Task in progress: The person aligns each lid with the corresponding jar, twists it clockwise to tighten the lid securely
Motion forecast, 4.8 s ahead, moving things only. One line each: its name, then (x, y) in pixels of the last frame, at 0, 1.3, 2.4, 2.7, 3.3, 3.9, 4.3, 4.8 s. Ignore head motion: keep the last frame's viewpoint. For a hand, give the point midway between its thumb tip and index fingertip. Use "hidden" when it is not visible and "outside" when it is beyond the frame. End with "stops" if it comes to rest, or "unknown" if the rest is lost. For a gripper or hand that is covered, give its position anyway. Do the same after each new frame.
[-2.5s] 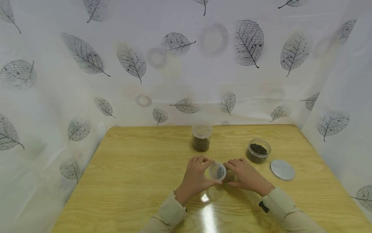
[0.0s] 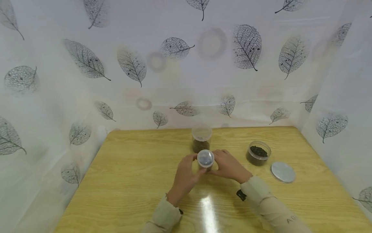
narrow clear jar with translucent lid: (206, 160) (172, 147) (154, 149) (152, 151) (151, 154) stops
left hand: (202, 163) (168, 149) (151, 151) (148, 152) (147, 154) (144, 154) (146, 155) (154, 157)
right hand: (206, 165) (176, 151) (159, 153) (158, 155) (156, 157) (158, 154) (165, 154) (180, 161)

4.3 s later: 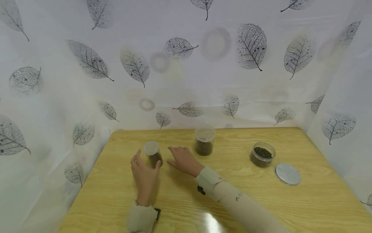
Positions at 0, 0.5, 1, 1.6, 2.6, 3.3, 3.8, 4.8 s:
left hand: (149, 156) (157, 158) (185, 160) (225, 165) (250, 155) (258, 152) stops
right hand: (168, 155) (183, 163) (209, 174) (249, 178) (275, 172) (279, 169) (281, 169) (280, 174)

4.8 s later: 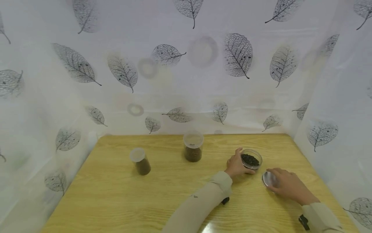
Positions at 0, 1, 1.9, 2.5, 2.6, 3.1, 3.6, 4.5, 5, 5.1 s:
short wide clear jar of dark tea leaves: (251, 161) (248, 162) (235, 168) (226, 173) (225, 175) (213, 182) (205, 190) (197, 195) stops
round silver metal lid: (272, 181) (271, 180) (264, 175) (259, 175) (258, 175) (251, 178) (236, 187) (209, 196) (204, 195) (204, 195)
left hand: (249, 160) (247, 163) (236, 168) (226, 175) (225, 176) (212, 184) (205, 192) (201, 198) stops
right hand: (267, 180) (267, 180) (260, 172) (255, 173) (253, 173) (246, 175) (231, 185) (205, 196) stops

